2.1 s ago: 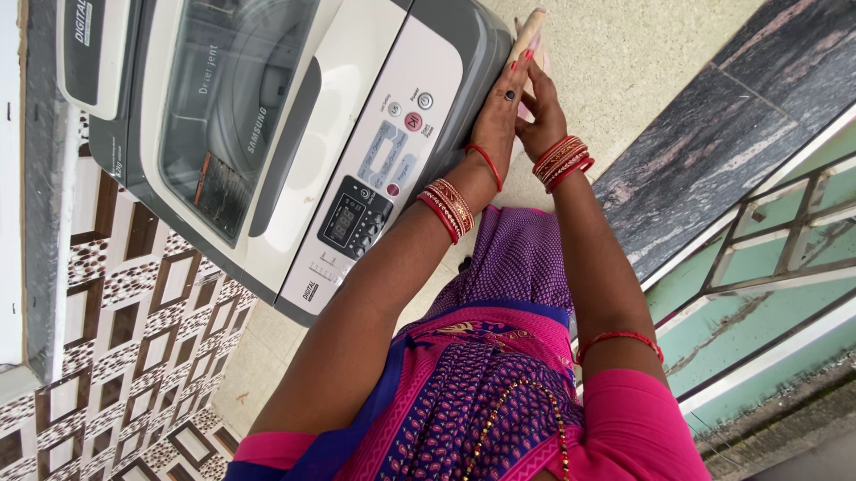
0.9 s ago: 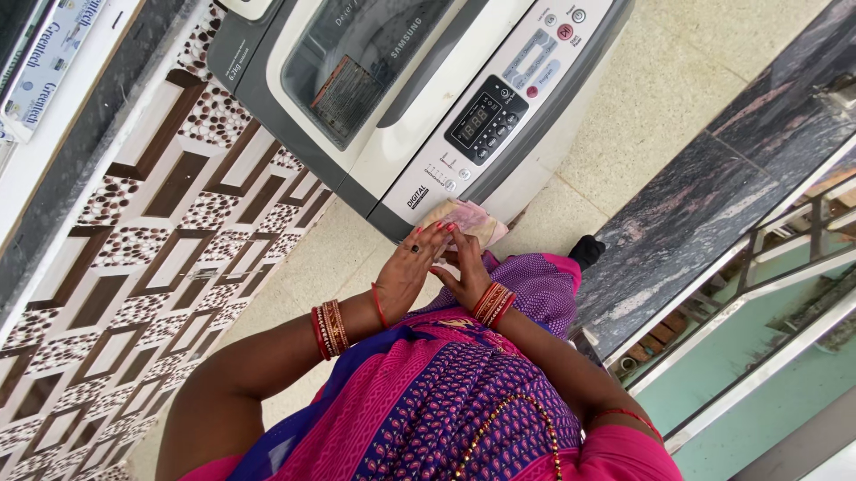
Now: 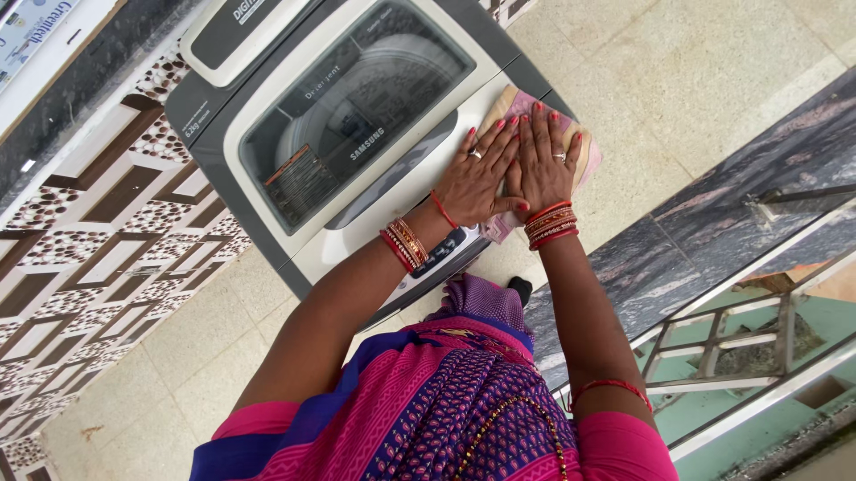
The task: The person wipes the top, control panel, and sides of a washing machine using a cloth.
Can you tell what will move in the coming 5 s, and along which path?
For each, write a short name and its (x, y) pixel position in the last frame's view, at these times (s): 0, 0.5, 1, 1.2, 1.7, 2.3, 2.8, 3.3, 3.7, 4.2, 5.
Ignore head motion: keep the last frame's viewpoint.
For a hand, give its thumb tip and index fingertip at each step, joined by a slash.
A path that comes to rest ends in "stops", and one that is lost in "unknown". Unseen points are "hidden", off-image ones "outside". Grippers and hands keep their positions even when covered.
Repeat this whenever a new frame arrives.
pink and beige cleaning cloth: (542, 150) (542, 124) (496, 230) (427, 289) (369, 328) (495, 194) (508, 101) (467, 124) (340, 211) (293, 189) (309, 155)
left hand: (526, 206)/(514, 134) (559, 169)/(534, 100) (481, 293)/(457, 220) (410, 349)/(379, 280) (361, 393)/(326, 328) (492, 257)/(450, 191) (547, 143)/(500, 78) (471, 177)/(420, 142) (352, 260)/(308, 245) (300, 226)/(263, 207) (367, 200)/(326, 174)
right hand: (512, 160)/(525, 114) (538, 125)/(548, 83) (467, 234)/(474, 196) (397, 294)/(395, 255) (342, 344)/(333, 310) (465, 207)/(455, 167) (513, 100)/(502, 59) (439, 141)/(423, 127) (326, 243)/(305, 234) (287, 221)/(257, 196) (304, 153)/(283, 129)

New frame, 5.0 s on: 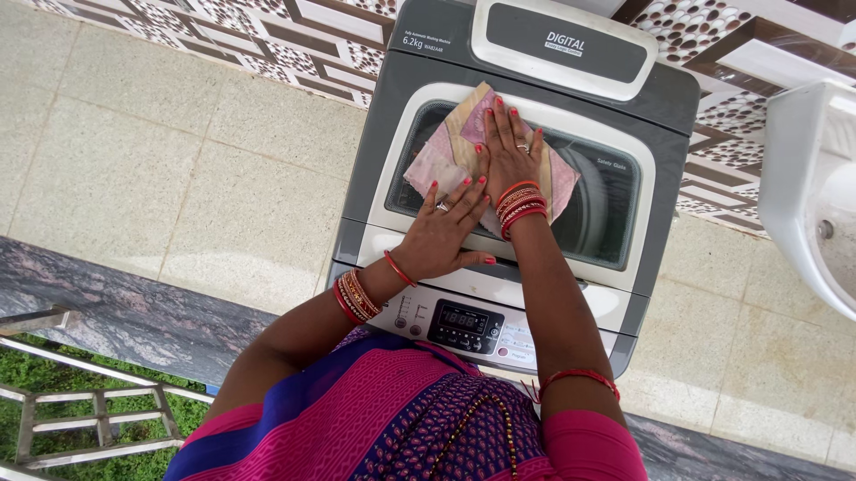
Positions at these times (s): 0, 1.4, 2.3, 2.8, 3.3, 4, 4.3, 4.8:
pink and beige cleaning cloth: (488, 163) (629, 272) (676, 171) (679, 138) (641, 177) (521, 152) (458, 103) (459, 56)
left hand: (492, 260)/(484, 197) (483, 284)/(480, 237) (499, 303)/(488, 255) (505, 307)/(493, 261) (495, 310)/(483, 262) (481, 310)/(483, 271) (472, 311)/(481, 271) (404, 308)/(396, 245)
right hand: (480, 147)/(489, 110) (655, 278)/(685, 266) (653, 169)/(705, 128) (656, 123)/(694, 88) (616, 159)/(649, 131) (499, 152)/(508, 114) (434, 106)/(446, 66) (432, 31)/(440, 9)

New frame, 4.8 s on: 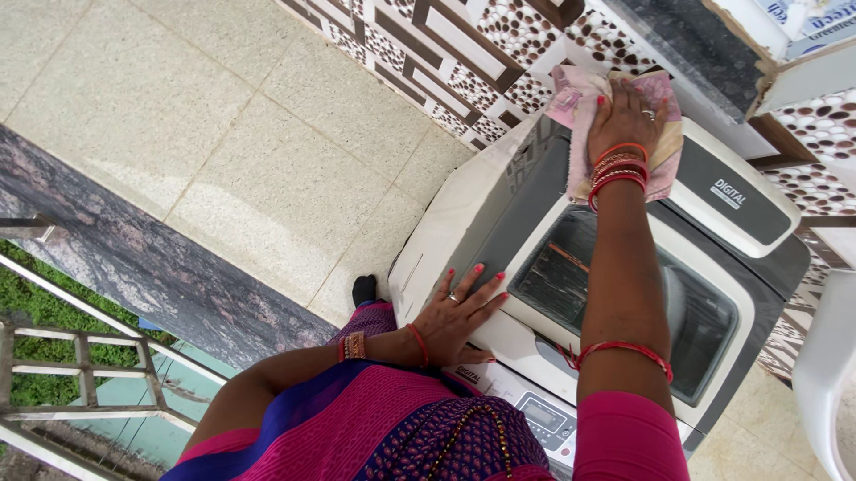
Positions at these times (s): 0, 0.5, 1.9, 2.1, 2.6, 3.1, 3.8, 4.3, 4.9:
pink and beige cleaning cloth: (618, 131) (558, 165) (447, 367) (435, 364) (472, 281) (534, 119) (516, 222) (467, 375) (473, 364)
left hand: (491, 360)/(502, 295) (491, 352)/(506, 292) (329, 323)/(348, 321) (325, 301)/(344, 300) (333, 182)/(349, 183) (353, 75)/(366, 75) (470, 135)/(495, 154) (503, 272)/(546, 317) (532, 353)/(575, 390)
right hand: (606, 100)/(618, 79) (532, 153)/(527, 142) (410, 355)/(428, 335) (406, 353)/(424, 339) (456, 251)/(483, 235) (512, 85)/(562, 58) (511, 200)/(542, 204) (470, 360)/(481, 373) (466, 405)/(459, 409)

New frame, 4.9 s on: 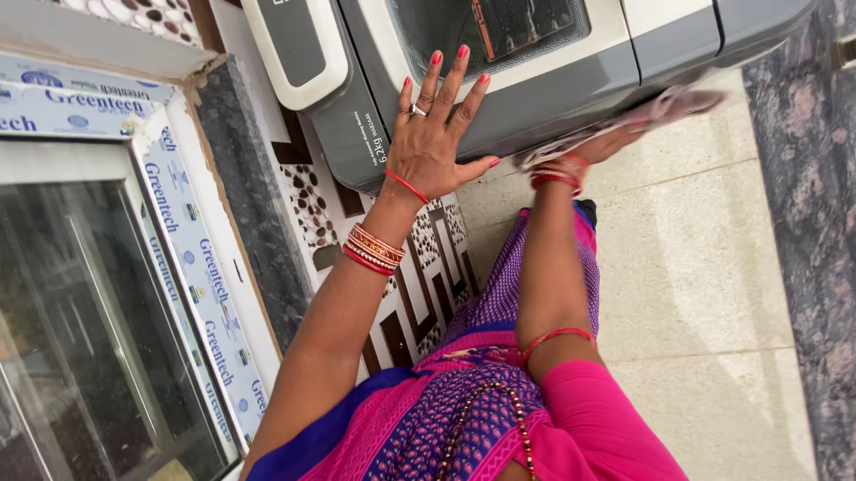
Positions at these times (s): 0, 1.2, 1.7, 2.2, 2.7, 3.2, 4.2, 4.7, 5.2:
pink and beige cleaning cloth: (626, 123) (673, 128) (653, 187) (584, 282) (586, 315) (533, 218) (520, 240) (541, 271) (557, 157)
left hand: (500, 165)/(488, 77) (467, 229)/(456, 163) (453, 267)/(444, 207) (442, 317)/(428, 268) (502, 372)/(500, 320) (541, 365)/(512, 298) (527, 294)/(476, 246) (534, 284)/(475, 236) (557, 160)/(480, 134)
right hand: (708, 90)/(736, 73) (678, 123)/(710, 99) (606, 163)/(617, 132) (545, 277)/(546, 249) (546, 305)/(548, 264) (491, 224)/(471, 180) (481, 235)/(451, 200) (507, 290)/(470, 251) (530, 210)/(482, 172)

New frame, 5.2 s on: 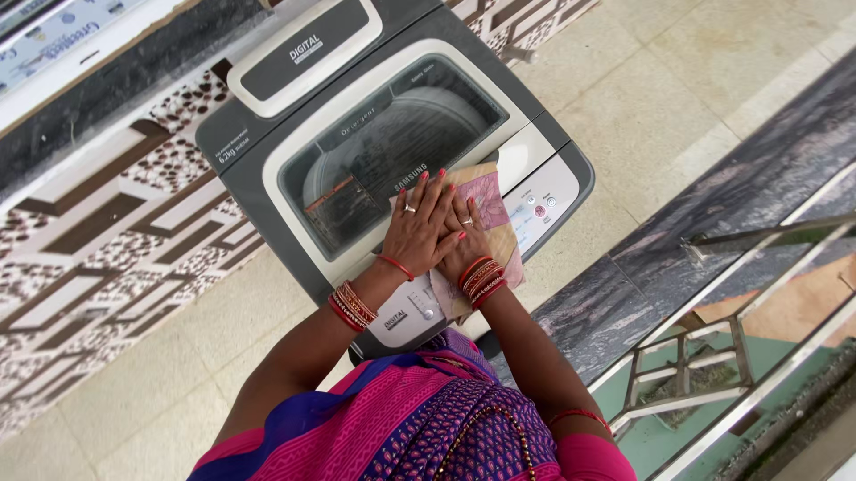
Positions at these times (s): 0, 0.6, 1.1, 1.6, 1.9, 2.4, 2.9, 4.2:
pink and beige cleaning cloth: (461, 234) (524, 193) (548, 164) (547, 156) (547, 136) (480, 92) (408, 62) (428, 95)
left hand: (461, 235)/(449, 184) (530, 189)/(518, 144) (557, 157)/(542, 115) (577, 117)/(547, 93) (553, 135)/(507, 113) (527, 123)/(490, 96) (484, 89)/(444, 63) (487, 84)/(452, 63)
right hand: (423, 243)/(426, 200) (487, 204)/(489, 162) (512, 172)/(520, 129) (527, 159)/(515, 128) (532, 134)/(519, 102) (470, 90)/(456, 56) (396, 41)/(385, 9) (414, 63)/(401, 71)

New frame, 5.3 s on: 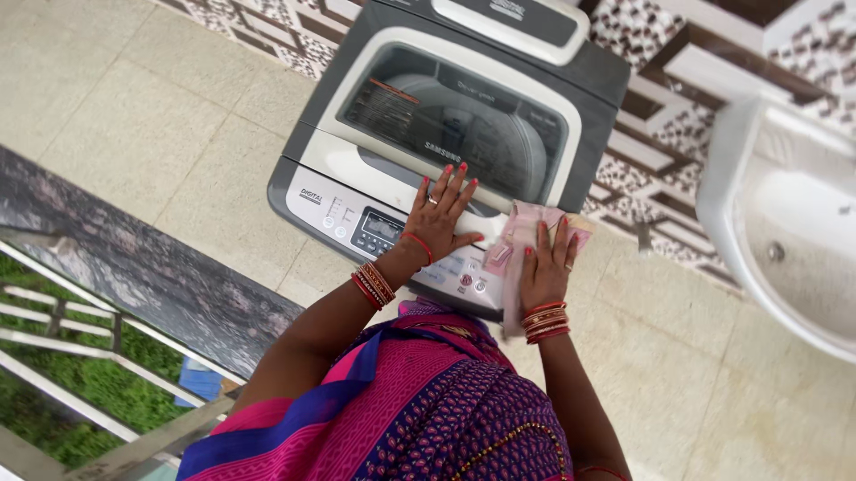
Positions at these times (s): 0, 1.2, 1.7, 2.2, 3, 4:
pink and beige cleaning cloth: (535, 254) (367, 95) (393, 32) (411, 26) (513, 87) (570, 82)
left hand: (482, 237)/(473, 180) (361, 154)/(322, 97) (378, 128)/(366, 71) (388, 108)/(375, 53) (505, 191)/(500, 150) (515, 210)/(513, 179)
right hand: (531, 249)/(542, 221) (334, 115)/(315, 100) (369, 28)/outside outside (490, 84)/(508, 47) (585, 45)/(591, 29)

